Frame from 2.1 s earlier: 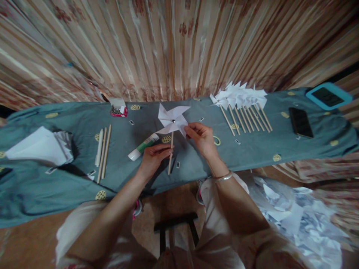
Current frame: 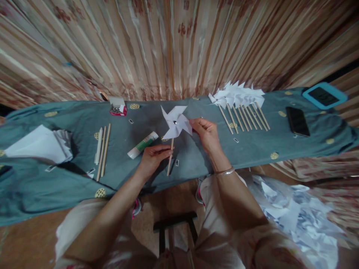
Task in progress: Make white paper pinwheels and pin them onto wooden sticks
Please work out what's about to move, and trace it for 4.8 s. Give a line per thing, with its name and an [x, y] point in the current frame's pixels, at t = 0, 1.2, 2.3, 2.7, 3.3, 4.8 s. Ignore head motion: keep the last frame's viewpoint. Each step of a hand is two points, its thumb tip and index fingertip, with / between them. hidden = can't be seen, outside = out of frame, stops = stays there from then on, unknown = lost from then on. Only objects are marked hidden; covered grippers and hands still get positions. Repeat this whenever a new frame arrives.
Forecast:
right hand: [188, 120]/[188, 126] [177, 131]/[178, 140] [183, 125]/[184, 130] [179, 128]/[182, 135] [171, 133]/[178, 141] [188, 119]/[177, 122]

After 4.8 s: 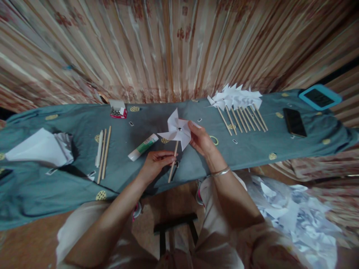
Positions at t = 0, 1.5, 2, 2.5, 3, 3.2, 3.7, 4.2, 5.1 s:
white paper pinwheel on wooden stick: [179, 132] [170, 127] [170, 126] [169, 125] [175, 128] [173, 128] [170, 126] [170, 126] [179, 120]
left hand: [179, 158]/[177, 154] [175, 152]/[173, 149] [176, 152]/[173, 149] [175, 151]/[173, 149] [177, 153]/[175, 150] [177, 153]/[175, 150] [175, 151]/[173, 148] [175, 151]/[173, 148] [172, 157]/[171, 152]
right hand: [188, 122]/[177, 124] [176, 131]/[178, 133] [172, 134]/[174, 137] [174, 133]/[176, 136] [185, 124]/[184, 129] [186, 125]/[184, 131] [179, 130]/[180, 139] [172, 136]/[177, 145] [174, 137]/[179, 145]

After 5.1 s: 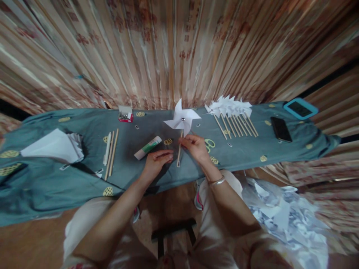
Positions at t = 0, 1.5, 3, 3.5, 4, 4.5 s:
white paper pinwheel on wooden stick: [183, 122] [212, 111] stops
left hand: [175, 155]/[173, 152] [175, 160]/[175, 159] [81, 259]/[87, 242] [84, 161]/[77, 150] [69, 162]/[73, 161] [62, 160]/[63, 158]
right hand: [177, 137]/[181, 145] [213, 117]/[218, 118] [169, 147]/[170, 150] stops

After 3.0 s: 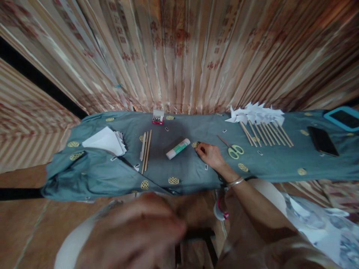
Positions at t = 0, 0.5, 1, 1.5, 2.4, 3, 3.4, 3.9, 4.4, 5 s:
white paper square: [103, 140] [103, 140] [103, 140] [103, 141] [116, 143] [198, 159] [202, 159] stops
left hand: [147, 231]/[149, 218] [127, 154]/[122, 144] [117, 154]/[118, 153] [111, 152]/[111, 150] [115, 140]/[115, 140] [203, 176]/[204, 173] [209, 173]/[211, 171] [200, 165]/[199, 163] [200, 164]/[197, 167] [201, 167]/[203, 156]
right hand: [197, 149]/[197, 152] [197, 149]/[197, 152] [197, 150]/[197, 152] [197, 150]/[197, 152] [197, 150]/[197, 152] [206, 150]/[203, 152] [214, 168]/[209, 161] [210, 161]/[208, 164] [211, 164]/[209, 163] [208, 155]/[206, 157]

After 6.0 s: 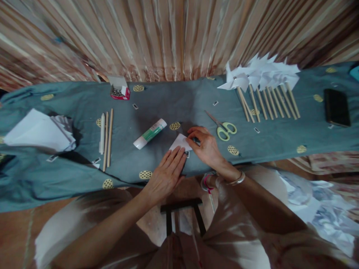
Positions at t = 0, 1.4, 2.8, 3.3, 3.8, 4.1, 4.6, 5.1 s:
white paper square: [180, 145] [183, 145] [181, 143] [187, 148] [188, 152] [186, 151] [186, 152] [188, 155]
left hand: [184, 174]/[187, 156] [172, 174]/[176, 161] [179, 158]/[192, 149] [180, 156]/[183, 153] [179, 164]/[182, 160] [180, 164]/[180, 162] [179, 166]/[189, 153] [181, 175]/[189, 171]
right hand: [188, 138]/[187, 142] [201, 146]/[200, 134] [188, 159]/[188, 159] [204, 160]/[190, 152] [199, 157]/[195, 157] [197, 151]/[195, 154] [195, 151]/[194, 153] [202, 161]/[199, 164]

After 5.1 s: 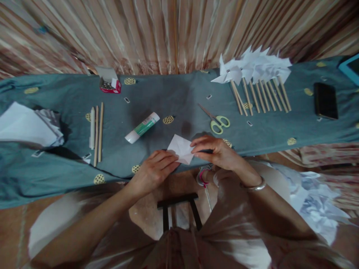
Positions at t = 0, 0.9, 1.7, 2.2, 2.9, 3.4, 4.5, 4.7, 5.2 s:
white paper square: [181, 149] [179, 144] [180, 144] [181, 143] [182, 144] [182, 145] [180, 146] [180, 146] [175, 138]
left hand: [174, 169]/[182, 165] [182, 171]/[186, 153] [183, 172]/[185, 151] [183, 172]/[183, 149] [183, 172]/[182, 148] [173, 172]/[178, 152] [166, 176]/[166, 157] [169, 169]/[162, 147] [167, 138]/[166, 135]
right hand: [195, 155]/[192, 157] [191, 145]/[191, 147] [192, 143]/[192, 145] [192, 143]/[191, 145] [183, 151]/[182, 139] [197, 147]/[192, 135] [204, 142]/[197, 135] [188, 151]/[188, 142] [191, 142]/[185, 142]

